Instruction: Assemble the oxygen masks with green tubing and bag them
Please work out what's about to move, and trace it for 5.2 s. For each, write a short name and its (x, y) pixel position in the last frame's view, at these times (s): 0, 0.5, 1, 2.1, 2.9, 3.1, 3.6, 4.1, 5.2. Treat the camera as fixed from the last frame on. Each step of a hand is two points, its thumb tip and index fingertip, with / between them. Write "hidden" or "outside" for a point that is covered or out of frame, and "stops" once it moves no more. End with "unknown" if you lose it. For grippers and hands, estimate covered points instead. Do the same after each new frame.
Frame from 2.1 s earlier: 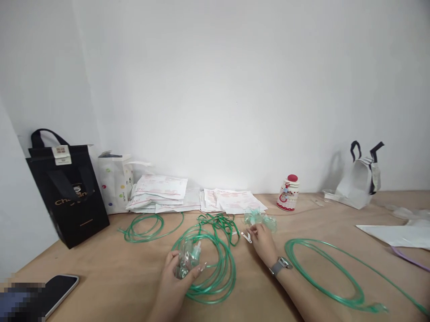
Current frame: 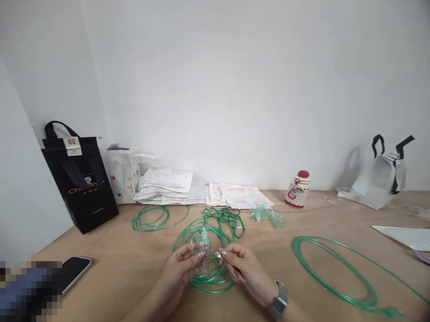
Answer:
clear oxygen mask: (200, 247) (203, 251) (203, 251) (210, 254) (211, 255) (213, 256) (216, 256) (213, 257) (217, 254)
metal nose clip strip: (218, 255) (206, 265) (210, 264) (215, 267) (213, 267) (217, 267) (216, 266) (216, 269) (221, 261)
left hand: (203, 253)/(202, 247) (205, 255)/(204, 256) (204, 252)/(207, 259) (212, 263)/(212, 258) (211, 264)/(214, 262) (212, 267)/(215, 267) (212, 263)/(217, 263) (215, 267)/(217, 260) (209, 257)/(216, 255)
right hand: (223, 249)/(225, 259) (216, 265)/(221, 261) (218, 262)/(225, 258) (223, 261)/(217, 260) (220, 260)/(218, 265) (221, 259)/(221, 264) (222, 258)/(222, 264) (222, 261)/(219, 264) (227, 255)/(228, 259)

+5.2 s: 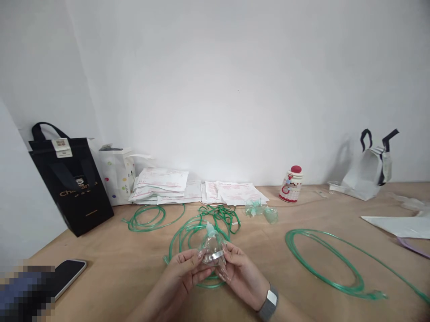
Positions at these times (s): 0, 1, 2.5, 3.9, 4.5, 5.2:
metal nose clip strip: (215, 256) (206, 264) (208, 260) (206, 265) (209, 263) (206, 265)
left hand: (204, 252)/(210, 251) (214, 265)/(207, 248) (202, 253)/(208, 257) (203, 253)/(205, 262) (209, 257)/(209, 260) (209, 262)/(203, 262)
right hand: (221, 249)/(222, 253) (213, 259)/(211, 260) (217, 255)/(214, 255) (213, 264)/(211, 267) (214, 259)/(213, 262) (211, 261)/(210, 263)

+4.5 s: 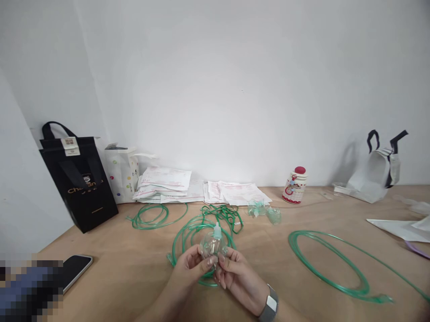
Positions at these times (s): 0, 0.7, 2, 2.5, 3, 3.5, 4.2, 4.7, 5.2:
left hand: (213, 255)/(213, 259) (213, 261)/(206, 260) (209, 255)/(209, 265) (214, 259)/(214, 259) (211, 260)/(207, 266) (210, 257)/(214, 261) (211, 260)/(214, 259) (211, 257)/(218, 260) (209, 260)/(208, 234)
right hand: (217, 258)/(217, 261) (215, 260)/(213, 262) (215, 259)/(217, 263) (218, 254)/(217, 271) (217, 255)/(216, 268) (216, 257)/(214, 282) (217, 258)/(216, 278) (221, 253)/(219, 276) (222, 249)/(222, 264)

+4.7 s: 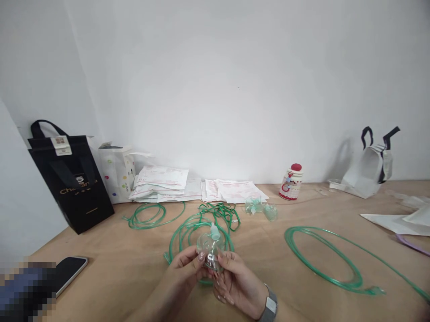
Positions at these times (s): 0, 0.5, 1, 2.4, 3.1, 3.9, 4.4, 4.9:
clear oxygen mask: (211, 249) (217, 245) (216, 247) (208, 246) (208, 249) (215, 276) (215, 282) (216, 281)
metal nose clip strip: (211, 261) (214, 256) (211, 259) (206, 256) (195, 245) (210, 269) stops
left hand: (207, 255)/(214, 258) (205, 258)/(205, 232) (208, 262)/(208, 238) (199, 250)/(202, 243) (195, 249)/(198, 243) (207, 268)/(202, 279) (209, 272)/(208, 284) (209, 267)/(208, 274)
right hand: (217, 250)/(215, 273) (219, 247)/(218, 261) (216, 251)/(214, 264) (215, 248)/(205, 269) (225, 253)/(220, 242) (214, 259)/(215, 271) (212, 264)/(217, 275) (212, 260)/(216, 271)

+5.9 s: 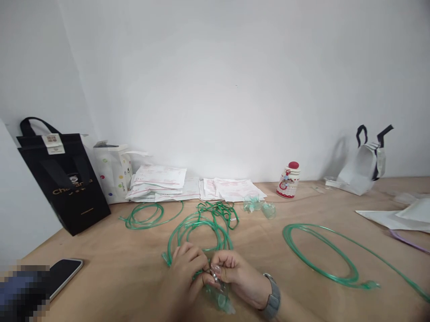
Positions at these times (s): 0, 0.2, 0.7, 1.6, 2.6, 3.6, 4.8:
clear oxygen mask: (219, 292) (220, 287) (215, 268) (214, 270) (215, 274) (219, 287) (216, 283)
metal nose clip strip: (214, 276) (215, 272) (206, 258) (207, 265) (207, 262) (209, 274) (213, 274)
left hand: (211, 273)/(208, 279) (212, 270)/(208, 278) (208, 259)/(207, 263) (209, 270)/(203, 274) (210, 268)/(205, 273) (211, 280)/(209, 279) (211, 276)/(204, 282)
right hand: (215, 268)/(218, 275) (215, 266)/(218, 273) (220, 272)/(216, 260) (213, 290)/(215, 266) (217, 257)/(215, 261) (208, 269)/(216, 277) (209, 265)/(212, 271)

